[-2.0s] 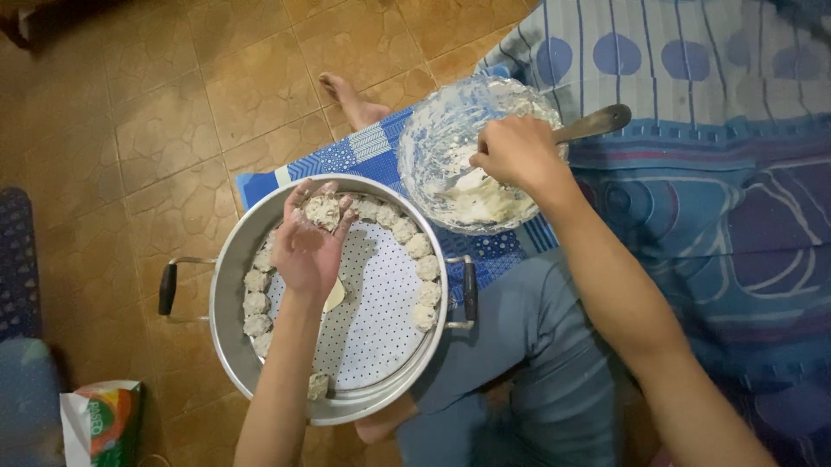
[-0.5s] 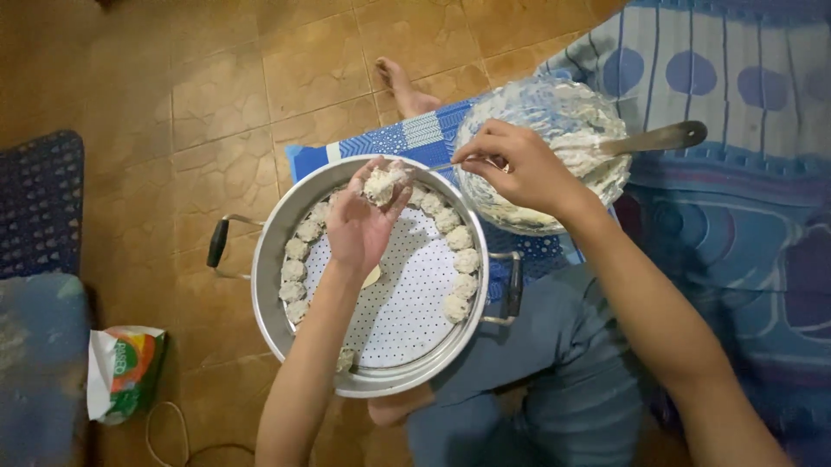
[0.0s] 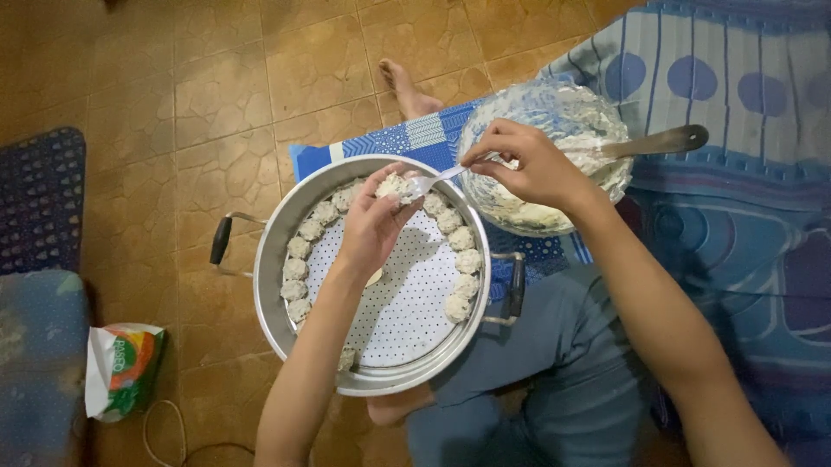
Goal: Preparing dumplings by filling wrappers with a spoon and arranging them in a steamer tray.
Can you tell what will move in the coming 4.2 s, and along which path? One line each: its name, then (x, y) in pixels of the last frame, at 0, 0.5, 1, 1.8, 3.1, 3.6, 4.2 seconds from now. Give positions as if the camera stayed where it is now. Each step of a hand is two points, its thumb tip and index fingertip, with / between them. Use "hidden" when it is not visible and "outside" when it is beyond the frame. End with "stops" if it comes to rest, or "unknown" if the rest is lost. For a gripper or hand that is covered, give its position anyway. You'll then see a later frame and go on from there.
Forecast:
small white plastic spoon: (439, 178) (443, 172) (443, 171) (435, 170) (421, 182) (429, 173) (430, 160)
dumpling with white filling: (393, 189) (394, 185) (386, 185) (379, 183) (373, 188) stops
left hand: (396, 196)/(399, 162) (389, 192)/(393, 163) (387, 189)/(385, 161) (372, 188)/(370, 157) (342, 181)/(369, 159) (344, 183)/(366, 164) (349, 183)/(371, 164)
right hand: (474, 164)/(464, 166) (478, 159)/(471, 161) (478, 154)/(469, 158) (469, 162)/(462, 165) (455, 175)/(448, 176) (464, 167)/(459, 167) (468, 156)/(458, 157)

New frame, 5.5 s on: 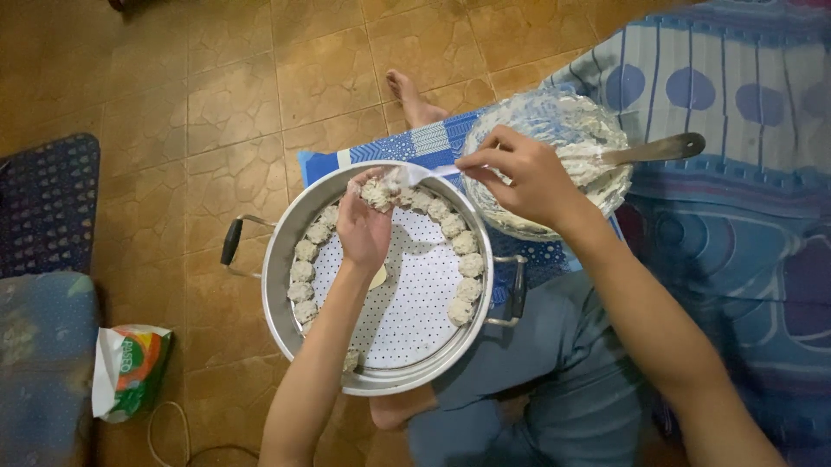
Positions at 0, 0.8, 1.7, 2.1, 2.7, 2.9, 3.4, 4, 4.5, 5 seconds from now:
dumpling with white filling: (378, 193) (379, 193) (377, 190) (369, 179) (367, 180) (370, 180) (369, 186) (374, 190) (377, 190) (383, 192)
left hand: (351, 187)/(373, 167) (355, 186)/(376, 166) (352, 186)/(371, 163) (339, 187)/(355, 149) (325, 186)/(353, 149) (327, 188)/(355, 152) (337, 186)/(353, 159) (339, 184)/(368, 159) (342, 180)/(377, 160) (347, 177)/(381, 163)

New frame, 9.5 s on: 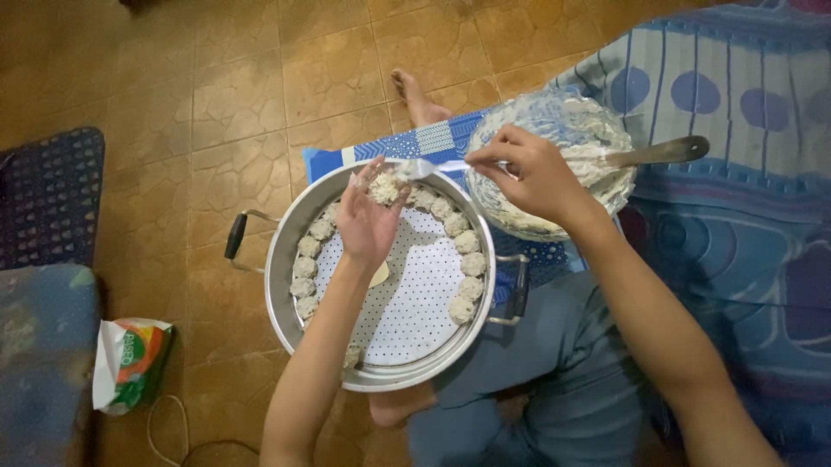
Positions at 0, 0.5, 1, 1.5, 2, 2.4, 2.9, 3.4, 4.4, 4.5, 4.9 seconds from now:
small white plastic spoon: (441, 166) (440, 176) (437, 162) (434, 165) (436, 172) (435, 166) (436, 171) (439, 163) (421, 173) (419, 187) (420, 182)
left hand: (351, 177)/(378, 154) (351, 181)/(375, 155) (353, 178)/(382, 153) (353, 177)/(384, 154) (349, 178)/(382, 161) (336, 177)/(367, 155) (331, 181)/(365, 154) (340, 175)/(374, 159) stops
right hand: (478, 161)/(465, 161) (472, 168)/(463, 167) (476, 158)/(463, 156) (474, 164)/(462, 163) (475, 169)/(463, 169) (474, 166)/(461, 166) (474, 169)/(465, 170) (479, 161)/(469, 162) (462, 176)/(442, 175) (463, 186)/(446, 187) (461, 182)/(441, 182)

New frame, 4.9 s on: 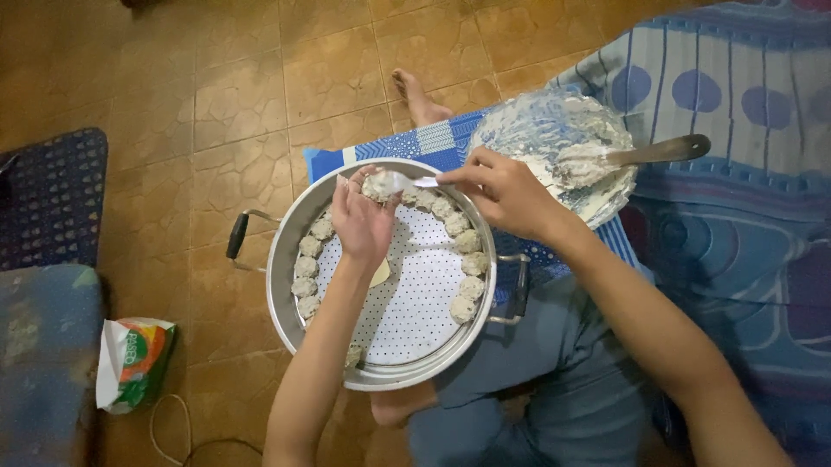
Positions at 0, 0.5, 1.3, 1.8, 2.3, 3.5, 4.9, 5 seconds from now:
small white plastic spoon: (419, 183) (420, 191) (420, 170) (418, 178) (419, 175) (418, 182) (418, 164) (415, 177)
right hand: (460, 182)/(441, 182) (461, 191)/(443, 190) (465, 170)/(445, 171) (458, 176)/(438, 176) (460, 173)/(442, 177) (456, 178)/(438, 180) (465, 172)/(443, 166) (460, 184)/(440, 178)

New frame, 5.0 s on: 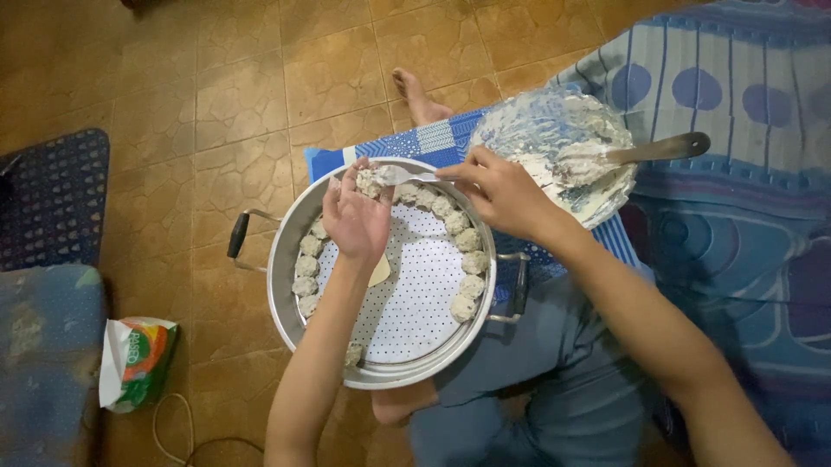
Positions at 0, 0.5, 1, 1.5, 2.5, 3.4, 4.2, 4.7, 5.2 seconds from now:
small white plastic spoon: (415, 176) (417, 168) (414, 178) (419, 180) (416, 183) (564, 186) (553, 187) (539, 151) (432, 177)
dumpling with white filling: (369, 183) (370, 180) (371, 180) (375, 176) (378, 190) (392, 202) (396, 201) (397, 201) (388, 196)
left hand: (332, 183)/(358, 156) (330, 181)/(357, 158) (326, 180)/(357, 154) (323, 182)/(358, 153) (335, 177)/(376, 160) (389, 181)/(396, 175) (392, 186)/(396, 174) (389, 192)/(398, 174) (365, 180)/(385, 167)
right hand: (460, 183)/(440, 177) (463, 175)/(439, 170) (463, 182)/(431, 176) (464, 183)/(439, 180) (459, 189)/(435, 184) (586, 168)/(594, 172) (575, 170)/(576, 173) (566, 145)/(571, 134) (462, 171)/(454, 171)

